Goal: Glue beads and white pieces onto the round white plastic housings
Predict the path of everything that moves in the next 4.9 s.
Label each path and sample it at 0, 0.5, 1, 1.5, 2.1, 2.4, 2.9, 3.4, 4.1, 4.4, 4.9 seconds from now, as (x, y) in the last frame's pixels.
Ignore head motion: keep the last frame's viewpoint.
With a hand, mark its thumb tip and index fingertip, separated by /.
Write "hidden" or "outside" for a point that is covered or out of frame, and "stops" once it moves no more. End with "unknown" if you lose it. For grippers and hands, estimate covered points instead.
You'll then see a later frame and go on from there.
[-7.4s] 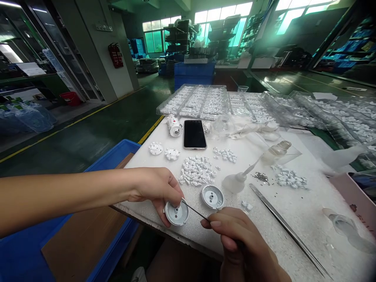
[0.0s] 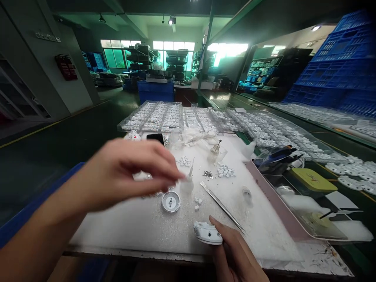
round white plastic housing: (207, 233) (188, 242) (195, 235) (194, 236) (184, 233) (179, 232) (182, 224) (160, 234) (145, 220) (147, 220) (150, 217)
translucent squeeze glue bottle: (187, 185) (187, 185) (187, 185) (187, 185) (187, 185) (187, 185) (187, 185) (187, 185) (193, 193) (216, 225) (200, 233)
left hand: (173, 181)/(186, 178) (190, 228)/(199, 245) (191, 238)/(204, 217) (184, 236)/(194, 224) (178, 235)/(186, 222) (175, 231)/(187, 211) (182, 230)/(196, 214) (158, 230)/(166, 222) (145, 216)/(150, 223) (146, 218)/(150, 224) (149, 217)/(155, 224)
right hand: (215, 239)/(206, 223) (199, 237)/(187, 223) (203, 236)/(193, 219) (202, 239)/(196, 224) (195, 247)/(194, 236) (190, 250)/(188, 229) (192, 241)/(190, 219) (193, 225)/(193, 206) (185, 198)/(188, 182) (207, 214)/(213, 210) (192, 226)/(203, 232)

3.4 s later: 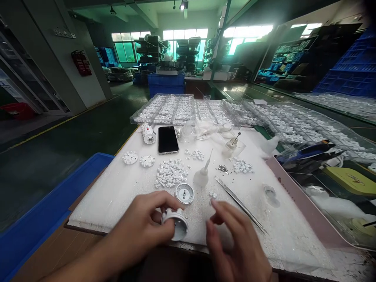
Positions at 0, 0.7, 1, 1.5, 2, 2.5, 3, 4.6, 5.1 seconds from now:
round white plastic housing: (176, 224) (160, 210) (162, 210) (165, 207) (166, 207) (167, 207) (167, 207) (164, 210) (164, 209)
translucent squeeze glue bottle: (201, 177) (210, 187) (237, 221) (219, 228) (218, 228) (220, 225) (219, 224) (198, 180) (198, 180)
left hand: (173, 220)/(181, 213) (160, 206)/(165, 213) (162, 208)/(166, 214) (164, 207)/(171, 214) (166, 207)/(171, 213) (166, 206)/(172, 214) (165, 208)/(172, 215) (161, 208)/(166, 216) (165, 209)/(168, 217)
right hand: (210, 219)/(211, 200) (203, 191)/(205, 176) (227, 210)/(234, 206) (209, 220)/(224, 227) (208, 221)/(222, 224) (211, 220)/(224, 221) (210, 220)/(222, 217) (262, 176)/(266, 164) (245, 125)/(246, 128)

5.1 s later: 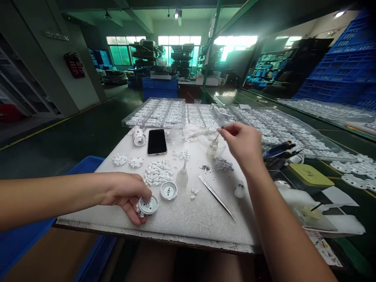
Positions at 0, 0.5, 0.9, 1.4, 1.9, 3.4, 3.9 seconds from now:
round white plastic housing: (148, 204) (148, 203) (149, 203) (149, 203) (147, 206) (179, 208) (180, 210)
thin metal applicator rod: (216, 138) (176, 203) (166, 195) (172, 200) (231, 128) (212, 140) (212, 140)
left hand: (149, 204)/(151, 211) (147, 203)/(152, 209) (147, 203)/(152, 207) (147, 203)/(151, 208) (146, 204)/(151, 210) (174, 218)/(172, 185) (170, 212)/(175, 203)
right hand: (221, 128)/(222, 131) (186, 205)/(182, 204) (176, 196)/(173, 193) (190, 202)/(188, 205) (242, 120)/(239, 119) (176, 203)/(175, 204) (169, 208)/(171, 209)

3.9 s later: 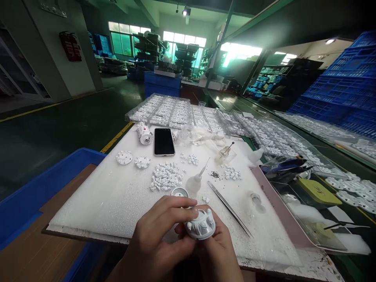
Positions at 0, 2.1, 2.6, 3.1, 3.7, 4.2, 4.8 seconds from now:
round white plastic housing: (201, 224) (137, 209) (152, 210) (178, 217) (180, 229) stops
syringe with orange needle tip: hidden hidden hidden (240, 202) (228, 199) (224, 199) (223, 198)
left hand: (191, 227)/(202, 219) (141, 215)/(134, 184) (149, 218)/(157, 198) (182, 230)/(179, 203) (183, 251)/(193, 223) (185, 253)/(191, 223) (184, 254)/(192, 225)
right hand: (189, 221)/(187, 221) (247, 202)/(252, 190) unknown

